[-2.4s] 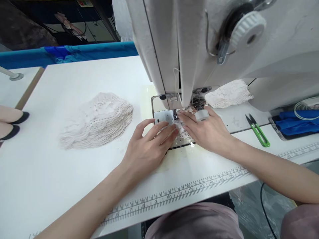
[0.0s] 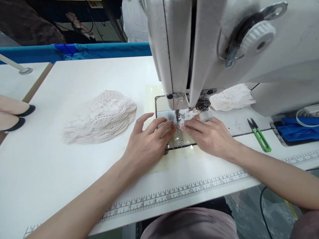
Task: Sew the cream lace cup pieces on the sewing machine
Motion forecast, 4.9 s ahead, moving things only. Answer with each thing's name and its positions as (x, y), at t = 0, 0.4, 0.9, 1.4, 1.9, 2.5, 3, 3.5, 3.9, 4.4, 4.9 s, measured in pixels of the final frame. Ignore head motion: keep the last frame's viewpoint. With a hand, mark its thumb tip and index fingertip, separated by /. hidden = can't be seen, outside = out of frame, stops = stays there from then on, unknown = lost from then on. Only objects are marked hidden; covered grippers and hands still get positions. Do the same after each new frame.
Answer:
cream lace cup piece: (184, 118) (184, 116) (185, 113) (186, 112) (174, 155) (185, 154) (177, 175) (78, 163) (103, 110) stops
left hand: (167, 132)/(178, 127) (164, 129)/(176, 122) (165, 127)/(176, 118) (169, 129)/(177, 119) (169, 141)/(166, 143) (181, 209)/(205, 206) (176, 179)/(169, 170) (16, 128)/(51, 139) (92, 91)/(91, 89) (72, 102)/(72, 88) (94, 103)/(109, 96)
right hand: (193, 127)/(186, 129) (194, 127)/(185, 127) (193, 125)/(184, 123) (192, 126)/(183, 124) (189, 154)/(176, 130) (191, 145)/(180, 149) (194, 168)/(185, 167) (108, 164)/(81, 140) (124, 107)/(113, 92) (146, 122)/(132, 102) (220, 112)/(217, 109)

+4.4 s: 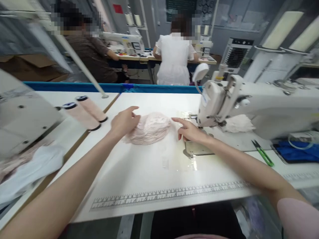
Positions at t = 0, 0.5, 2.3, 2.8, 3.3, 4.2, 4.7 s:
cream lace cup piece: hidden (234, 120) (202, 163) (204, 164) (203, 159) (206, 160) (206, 161)
left hand: (139, 116)/(138, 108) (161, 116)/(161, 114) (200, 151)/(199, 151) (201, 149)/(200, 150) (200, 143)/(200, 147) (198, 146)/(199, 150) (199, 146)/(200, 150)
right hand: (180, 132)/(171, 119) (229, 131)/(227, 129) unknown

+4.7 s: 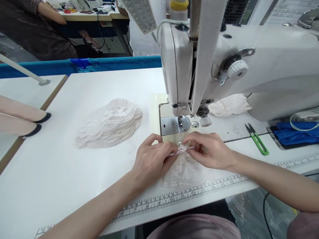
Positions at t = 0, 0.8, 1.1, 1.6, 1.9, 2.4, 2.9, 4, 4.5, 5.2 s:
cream lace cup piece: (183, 167) (183, 167) (184, 168) (185, 174) (188, 169) (188, 160) (187, 162) (188, 146) (187, 145) (188, 140)
left hand: (175, 147)/(175, 154) (175, 148)/(175, 155) (177, 149)/(176, 155) (180, 154)/(187, 157) (183, 151)/(183, 152) (185, 155)/(188, 146) (186, 154)/(186, 147) (181, 143)/(186, 132) (181, 143)/(186, 132) (181, 141)/(185, 130)
right hand: (189, 149)/(182, 145) (190, 150)/(184, 149) (189, 149)/(182, 149) (193, 168)/(194, 174) (187, 146)/(186, 150) (186, 136)/(180, 131) (182, 138)/(173, 127) (190, 132)/(191, 131) (191, 131)/(191, 130) (194, 130)/(191, 125)

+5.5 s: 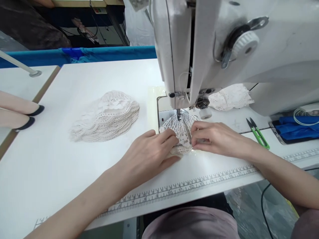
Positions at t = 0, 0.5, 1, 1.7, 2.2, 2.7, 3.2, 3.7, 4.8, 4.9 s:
cream lace cup piece: (181, 131) (186, 127) (186, 123) (186, 123) (183, 129) (182, 126) (181, 121) (180, 118) (177, 114) (177, 114)
left hand: (180, 152)/(177, 145) (180, 134)/(177, 136) (177, 132)/(179, 136) (183, 131)/(169, 146) (175, 146)/(187, 138) (175, 140)/(184, 132) (176, 132)/(182, 124) (178, 123)/(179, 130) (177, 134)/(184, 124) (177, 133)/(183, 123)
right hand: (195, 146)/(196, 148) (192, 139)/(186, 132) (198, 127)/(187, 130) (196, 127)/(189, 130) (196, 136)/(191, 141) (196, 130)/(190, 136) (191, 124)/(186, 126) (186, 123)/(183, 123) (190, 122)/(185, 125) (188, 122)/(184, 123)

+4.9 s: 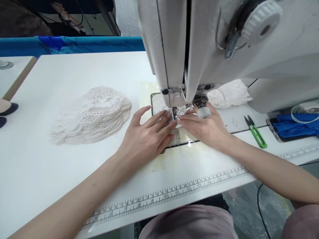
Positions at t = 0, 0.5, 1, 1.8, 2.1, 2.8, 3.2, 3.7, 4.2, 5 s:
cream lace cup piece: (173, 112) (174, 111) (172, 109) (171, 110) (169, 126) (180, 138) (180, 138) (181, 135) (177, 125) (177, 125)
left hand: (173, 133)/(179, 122) (172, 134)/(177, 124) (173, 132)/(177, 122) (170, 130)/(171, 114) (165, 127)/(171, 123) (175, 136)/(179, 125) (177, 138)/(181, 125) (177, 136)/(178, 123) (171, 140)/(175, 138) (172, 141)/(179, 131)
right hand: (185, 121)/(181, 122) (183, 129)/(180, 123) (183, 126)/(180, 120) (186, 124)/(182, 121) (189, 125)/(177, 124) (193, 125)/(181, 123) (192, 125)/(182, 124) (191, 125)/(182, 120) (183, 144)/(181, 131) (188, 133)/(181, 135)

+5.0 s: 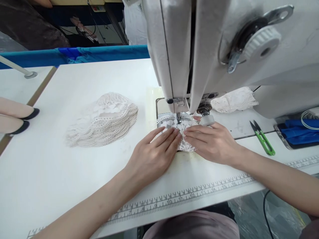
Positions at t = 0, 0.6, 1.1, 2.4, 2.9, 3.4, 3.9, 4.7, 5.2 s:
cream lace cup piece: (181, 130) (180, 127) (179, 121) (176, 116) (174, 111) (171, 116) (184, 169) (187, 173) (190, 173)
left hand: (176, 146)/(183, 136) (176, 141)/(181, 130) (183, 148)/(183, 134) (181, 140)/(180, 124) (182, 139)/(178, 121) (182, 145)/(176, 134) (173, 139)/(169, 138) (172, 144)/(175, 150) (175, 146)/(179, 145)
right hand: (192, 138)/(185, 140) (191, 135)/(183, 134) (190, 136)/(182, 134) (186, 133)/(183, 125) (186, 131)/(185, 124) (195, 131)/(182, 128) (197, 145)/(196, 158) (189, 145)/(184, 138) (190, 148)/(188, 150)

